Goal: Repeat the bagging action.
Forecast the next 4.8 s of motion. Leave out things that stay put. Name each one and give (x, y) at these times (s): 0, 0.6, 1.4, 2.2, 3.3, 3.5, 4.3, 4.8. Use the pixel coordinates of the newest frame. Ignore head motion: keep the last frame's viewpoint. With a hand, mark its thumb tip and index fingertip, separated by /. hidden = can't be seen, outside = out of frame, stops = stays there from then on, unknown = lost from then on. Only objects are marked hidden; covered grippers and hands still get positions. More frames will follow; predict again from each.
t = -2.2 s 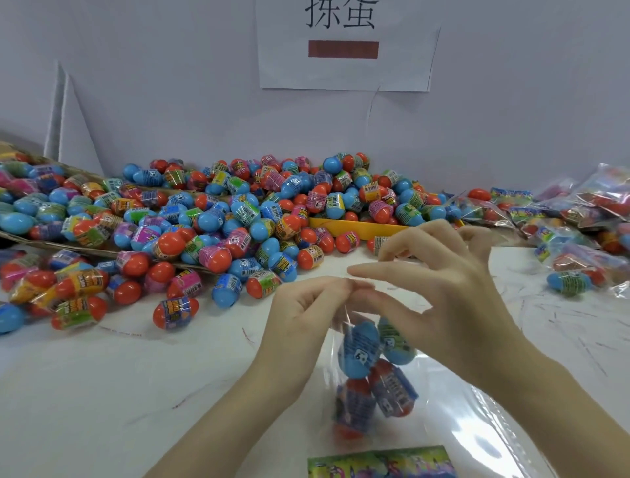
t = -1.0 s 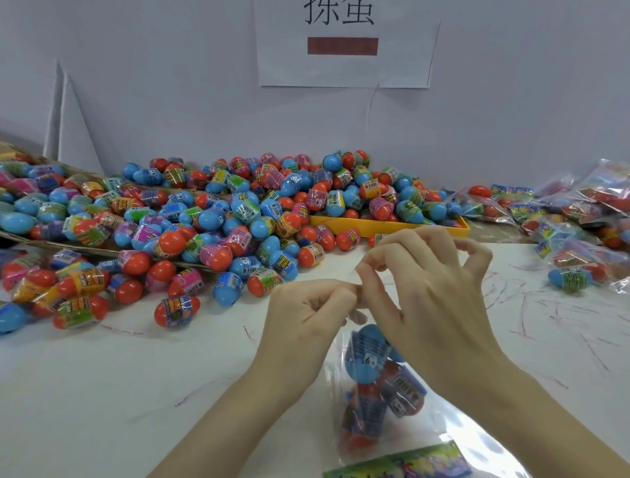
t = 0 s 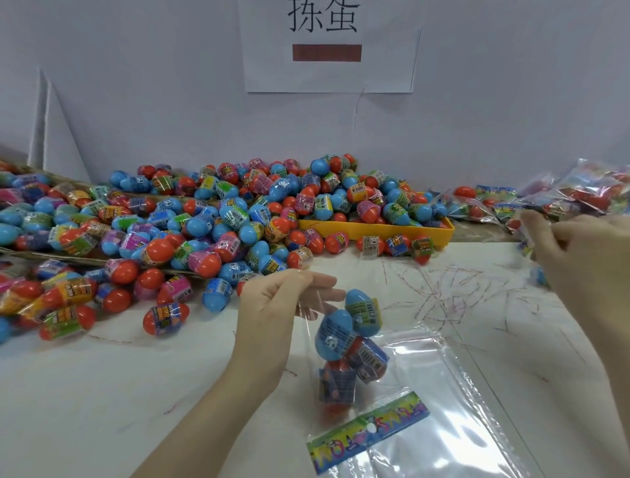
clear bag of four toy eggs with colorful header: (349, 360) (348, 363) (344, 360) (352, 347) (346, 335) (344, 335) (353, 339) (350, 355)
left hand: (305, 272)/(340, 285) (304, 271)/(339, 283) (301, 268)/(337, 281) (311, 253)/(343, 271) (316, 282)/(318, 273) (318, 283)/(322, 275) (306, 290)/(314, 281) (302, 313)/(311, 297)
right hand: (517, 223)/(538, 247) (497, 223)/(520, 228) (445, 239)/(453, 271) (371, 288)/(352, 283) (382, 284)/(368, 276) (375, 285)/(359, 285) (385, 289)/(380, 281) (387, 295)/(385, 291)

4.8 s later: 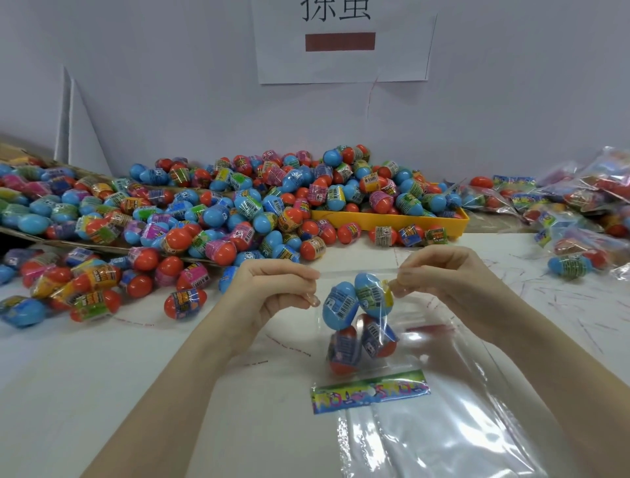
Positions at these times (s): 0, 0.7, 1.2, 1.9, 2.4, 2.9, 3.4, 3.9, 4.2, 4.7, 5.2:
clear bag of four toy eggs with colorful header: (361, 335) (359, 356) (364, 361) (366, 363) (360, 346) (391, 331) (600, 168) stops
thin adhesive backing strip: hidden hidden hidden hidden hidden hidden hidden (346, 242) (337, 246) (371, 269) hidden
left hand: (315, 298)/(324, 283) (303, 305)/(317, 306) (336, 324)/(327, 314) (335, 328)/(332, 309) (327, 308)/(329, 271) (330, 303)/(354, 293) (341, 257)/(354, 260) (349, 264)/(362, 265) (350, 268)/(363, 275) (377, 295)/(379, 291) (329, 270)/(319, 285)
right hand: (399, 282)/(397, 278) (393, 296)/(399, 302) (408, 307)/(402, 311) (373, 286)/(367, 267) (377, 328)/(357, 312) (397, 307)/(386, 294) (446, 205)/(380, 202) (403, 229)/(342, 241) (411, 233)/(352, 240) (368, 284)/(363, 287) (469, 234)/(514, 241)

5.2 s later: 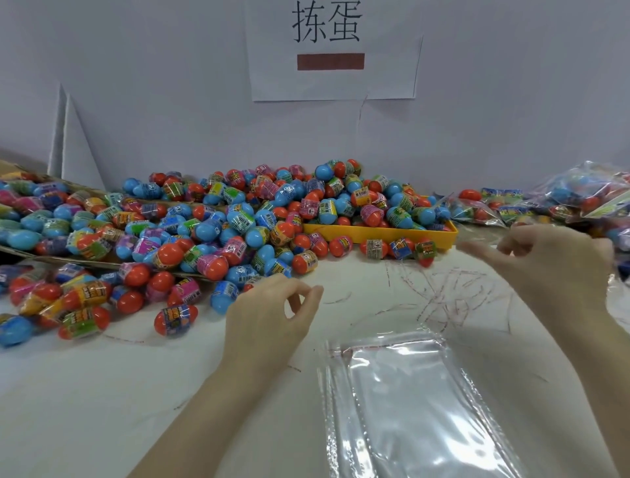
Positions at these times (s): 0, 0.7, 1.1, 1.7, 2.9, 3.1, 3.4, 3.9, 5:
clear plastic bag with colorful header: (421, 414) (413, 417) (372, 397) (348, 361) (347, 301) (378, 292) (345, 291) (288, 288) (321, 313)
red toy egg with green wrapper: (425, 253) (425, 253) (425, 253) (425, 253) (425, 253) (425, 253) (425, 253) (422, 255) (358, 248)
left hand: (320, 284)/(310, 300) (366, 341)/(364, 334) (368, 327)/(370, 330) (348, 301)/(351, 317) (334, 268)/(337, 270) (332, 253)/(307, 241) (398, 299)/(368, 259) (294, 265)/(291, 260) (345, 295)/(336, 265)
right hand: (456, 248)/(500, 254) (374, 348)/(384, 333) (389, 304)/(374, 304) (393, 328)/(370, 294) (362, 282)/(347, 278) (361, 271)/(380, 286) (328, 318)/(333, 296) (404, 238)/(421, 244) (349, 242)/(329, 222)

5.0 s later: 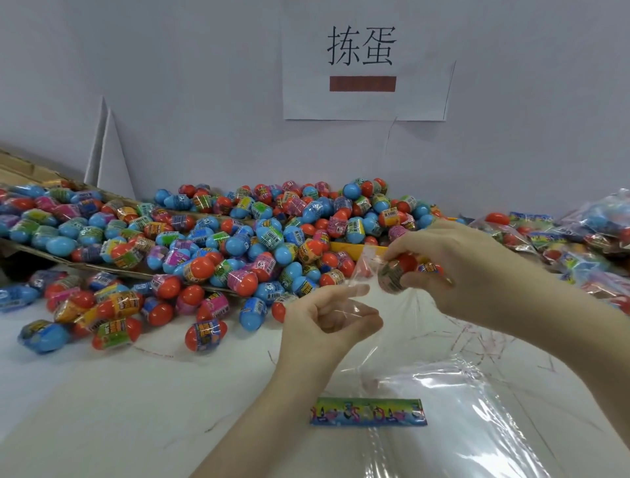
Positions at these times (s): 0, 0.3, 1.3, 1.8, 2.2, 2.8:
clear plastic bag with colorful header: (372, 345) (378, 344) (358, 347) (369, 343) (379, 341) (384, 344)
red toy egg with green wrapper: (396, 273) (378, 289) (340, 341) (345, 336) (362, 343) (372, 350)
blue toy egg with dark blue wrapper: (305, 288) (305, 288) (302, 285) (358, 201) (397, 258) (393, 291)
left hand: (381, 321)/(374, 289) (390, 317)/(383, 292) (346, 308)/(351, 310) (356, 297)/(355, 296) (379, 301)/(379, 284) (392, 310)/(386, 283)
right hand: (388, 266)/(366, 245) (367, 280)/(359, 264) (311, 270)/(311, 268) (347, 219)/(350, 202) (390, 259)/(388, 244) (380, 284)/(367, 283)

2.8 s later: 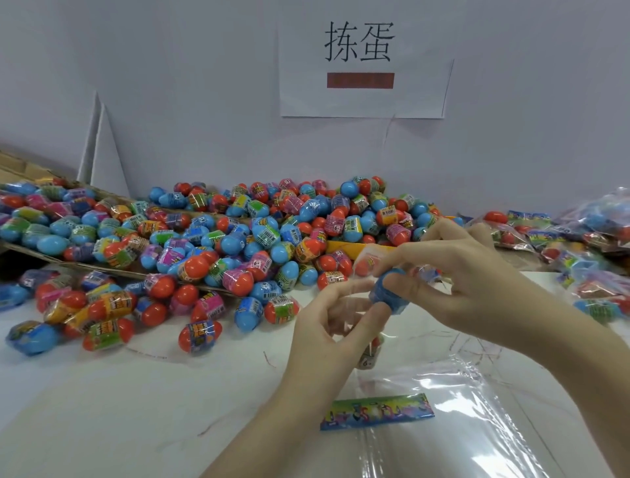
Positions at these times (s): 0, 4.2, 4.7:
clear plastic bag with colorful header: (382, 345) (382, 363) (394, 343)
red toy egg with green wrapper: (369, 351) (367, 373) (378, 361)
blue toy egg with dark blue wrapper: (391, 291) (393, 369) (412, 352)
blue toy egg with blue wrapper: hidden (350, 185) (439, 246)
left hand: (390, 311)/(384, 282) (374, 316)/(385, 316) (367, 289)/(383, 292)
right hand: (378, 283)/(365, 283) (338, 196)/(321, 170) (444, 265)/(432, 208)

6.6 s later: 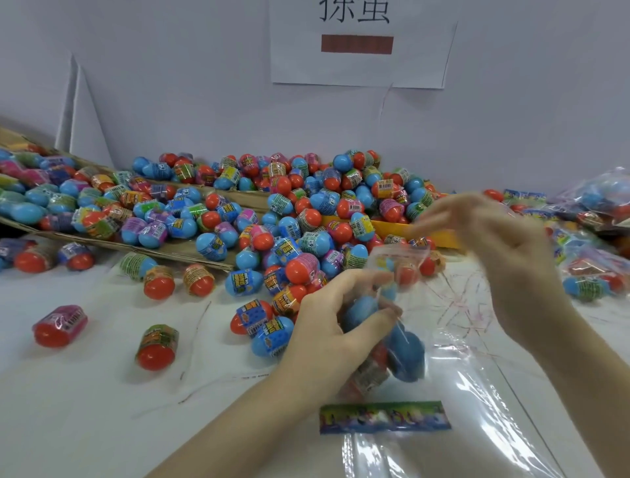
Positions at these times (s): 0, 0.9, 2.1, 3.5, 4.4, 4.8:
clear plastic bag with colorful header: (386, 345) (358, 323) (368, 356) (367, 355) (362, 361) (370, 346)
red toy egg with green wrapper: (367, 372) (337, 346) (349, 373) (350, 370) (345, 379) (348, 365)
blue toy egg with dark blue wrapper: (406, 355) (382, 330) (392, 374) (392, 370) (388, 376) (390, 367)
blue toy egg with blue wrapper: (360, 315) (334, 306) (349, 328) (351, 331) (352, 338) (353, 328)
blue toy egg with green-yellow wrapper: hidden (410, 254) (388, 302) (389, 322) (386, 324) (398, 317)
thin adhesive backing strip: hidden hidden hidden (349, 250) (357, 254) (400, 239)
left hand: (401, 312)/(404, 278) (367, 280)/(380, 274) (374, 254)/(405, 274) (354, 250)/(387, 279) (358, 254)/(353, 290) (348, 253)/(364, 276)
right hand: (437, 211)/(396, 243) (391, 269)/(396, 234) (388, 290)/(360, 267) (357, 235)/(361, 247) (373, 218)/(383, 248) (420, 188)/(423, 210)

